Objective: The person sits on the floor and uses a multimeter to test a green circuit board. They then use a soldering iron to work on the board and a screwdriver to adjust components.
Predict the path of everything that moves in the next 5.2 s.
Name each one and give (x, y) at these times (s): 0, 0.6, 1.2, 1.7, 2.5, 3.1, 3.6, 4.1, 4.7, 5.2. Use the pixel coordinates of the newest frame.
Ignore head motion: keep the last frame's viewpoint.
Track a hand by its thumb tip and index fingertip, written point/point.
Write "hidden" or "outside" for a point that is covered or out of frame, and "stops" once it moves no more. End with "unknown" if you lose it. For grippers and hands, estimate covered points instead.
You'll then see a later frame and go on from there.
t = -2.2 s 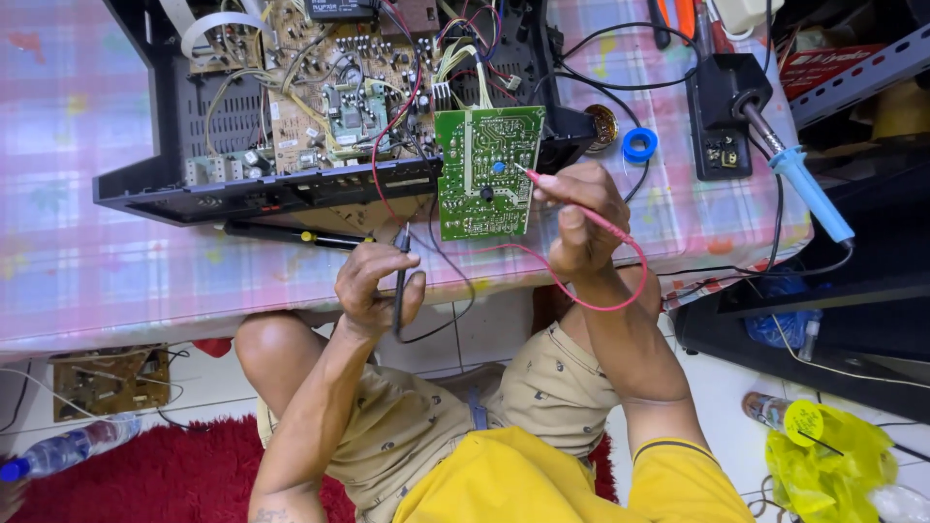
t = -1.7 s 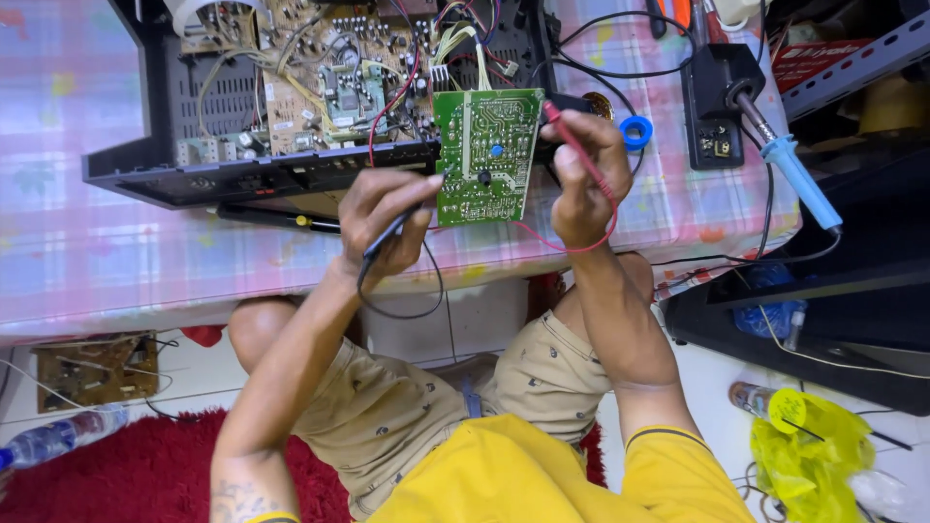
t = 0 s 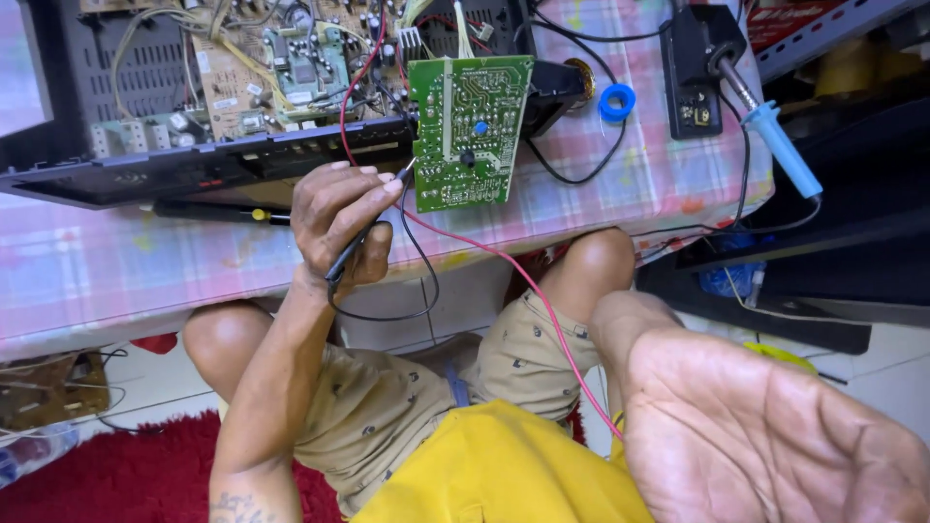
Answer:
red multimeter probe: hidden (732, 113) (606, 180) (544, 202) (524, 172) (494, 186) (501, 205) stops
black multimeter probe: (360, 235) (358, 223) (381, 230) (395, 223) (384, 224) (377, 227) (370, 228) stops
left hand: (385, 232)/(394, 191) (382, 221)/(393, 174) (411, 219)/(419, 178) (423, 211)/(434, 173) (409, 210)/(421, 174) (406, 205)/(415, 166) (399, 216)/(410, 195) stops
right hand: (840, 442)/outside (736, 215)/(760, 125) (586, 166)/(583, 127) (518, 188)/(517, 176) (497, 158)/(490, 149) (466, 170)/(460, 162) (474, 187)/(465, 186) (465, 195)/(454, 195) stops

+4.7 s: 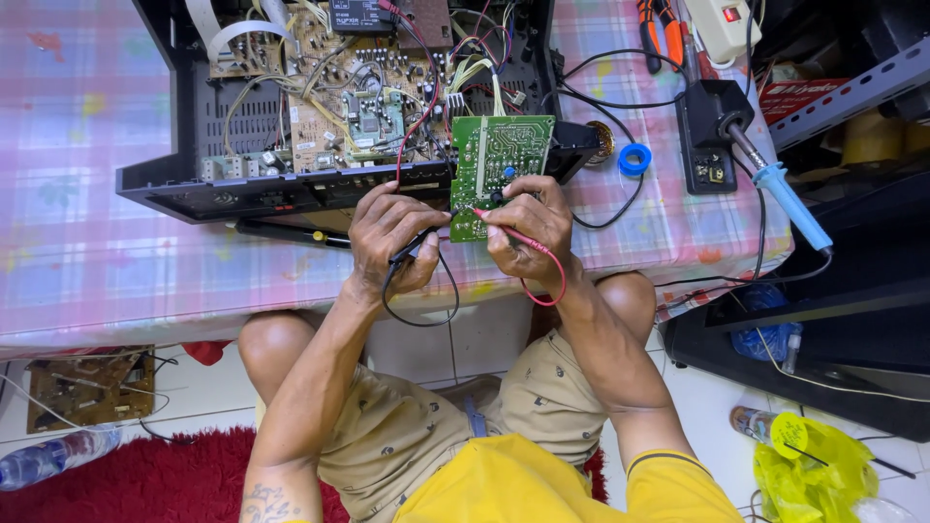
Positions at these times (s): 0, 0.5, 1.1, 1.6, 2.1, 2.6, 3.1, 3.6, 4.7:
red multimeter probe: (516, 234) (521, 232) (517, 234) (517, 234) (514, 240) (523, 236) (516, 238) (518, 237) (595, 199)
right hand: (494, 222)/(484, 222) (498, 222)/(490, 221) (495, 220)/(486, 219) (494, 220)/(485, 220) (495, 226)/(487, 228) (503, 222)/(494, 223) (498, 223)/(488, 225) (498, 222)/(489, 225) (578, 191)/(565, 175)

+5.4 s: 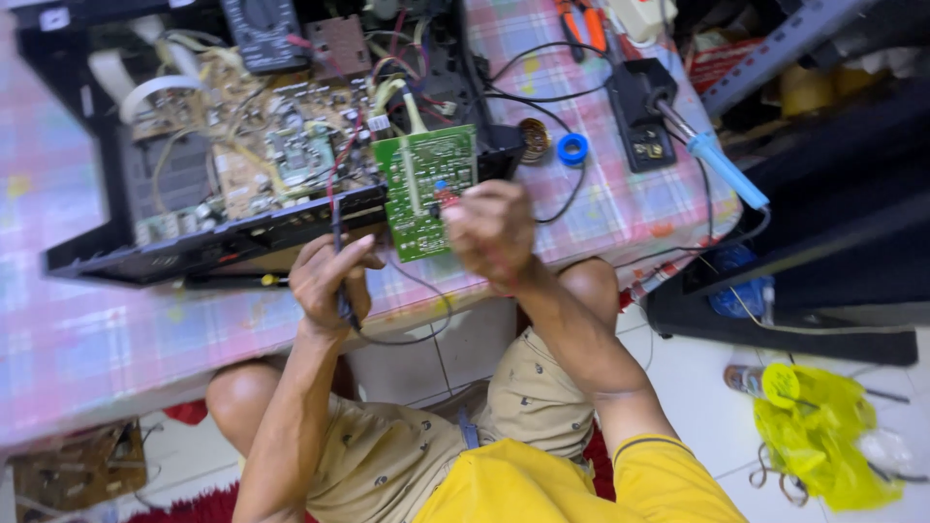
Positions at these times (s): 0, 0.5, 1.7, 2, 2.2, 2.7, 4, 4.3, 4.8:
red multimeter probe: (450, 200) (388, 263) (438, 265) (421, 262) (421, 259) (409, 247) (381, 230) stops
black multimeter probe: (340, 269) (363, 269) (396, 284) (376, 282) (375, 272) (369, 264) (346, 260) stops
blue-handled soldering iron: (705, 147) (705, 147) (705, 147) (705, 147) (705, 147) (706, 148) (505, 275) stops
left hand: (360, 268)/(377, 242) (386, 275)/(385, 263) (419, 278)/(423, 272) (399, 271)/(406, 266) (399, 269)/(406, 260) (390, 263)/(399, 245) (373, 248)/(372, 234) stops
right hand: (450, 221)/(449, 219) (408, 283)/(374, 274) (483, 223)/(476, 235) (705, 168)/(677, 178) (719, 179)/(702, 192) (736, 154)/(724, 138) (508, 294)/(509, 293) stops

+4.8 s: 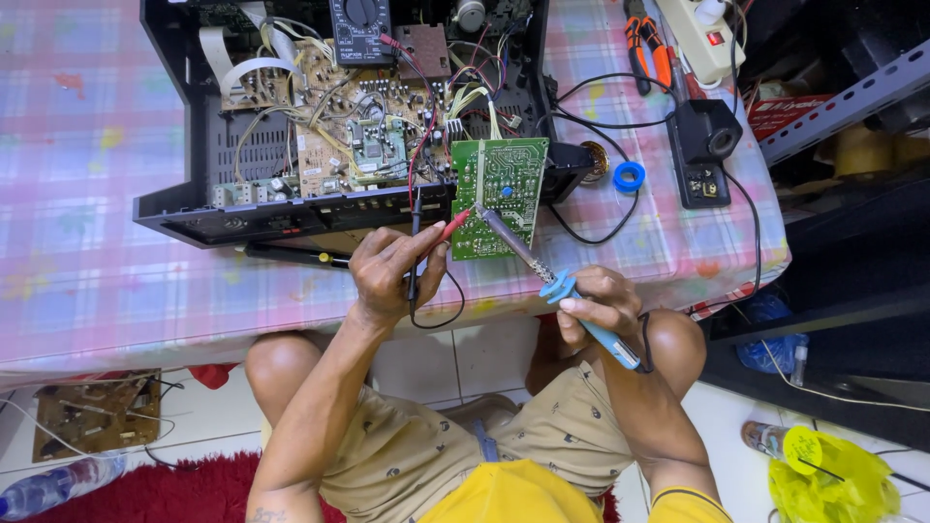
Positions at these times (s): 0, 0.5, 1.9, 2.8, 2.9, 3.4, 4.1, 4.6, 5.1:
right hand: (560, 311)/(562, 306) (561, 319)/(558, 313) (579, 307)/(582, 301) (579, 310)/(583, 301) (576, 309)/(581, 299) (571, 309)/(577, 302) (569, 311)/(573, 305) stops

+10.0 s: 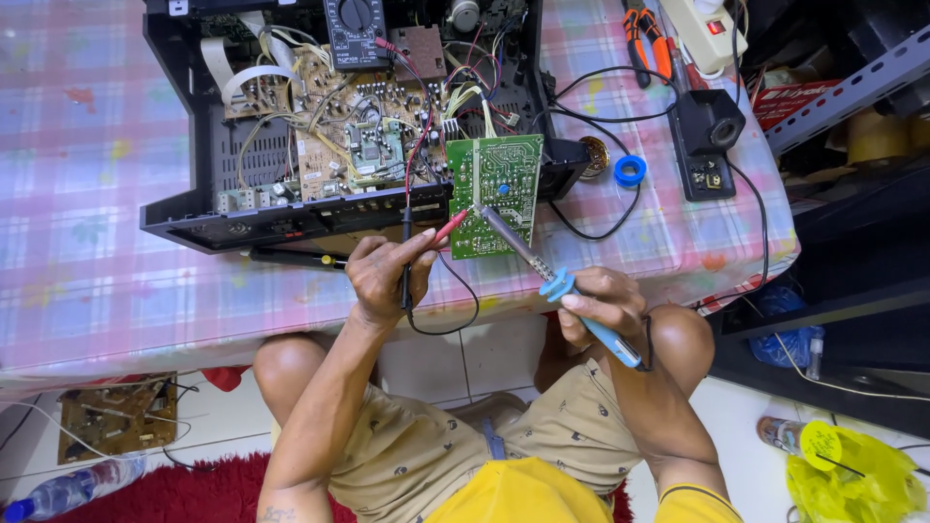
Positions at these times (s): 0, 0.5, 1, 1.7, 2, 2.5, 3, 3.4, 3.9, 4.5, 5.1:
left hand: (431, 257)/(431, 234) (429, 257)/(430, 233) (430, 254)/(430, 235) (432, 247)/(437, 239) (434, 243)/(444, 240) (432, 241)/(449, 242) (432, 245)/(436, 237) (428, 251)/(431, 237) (423, 258)/(432, 230) stops

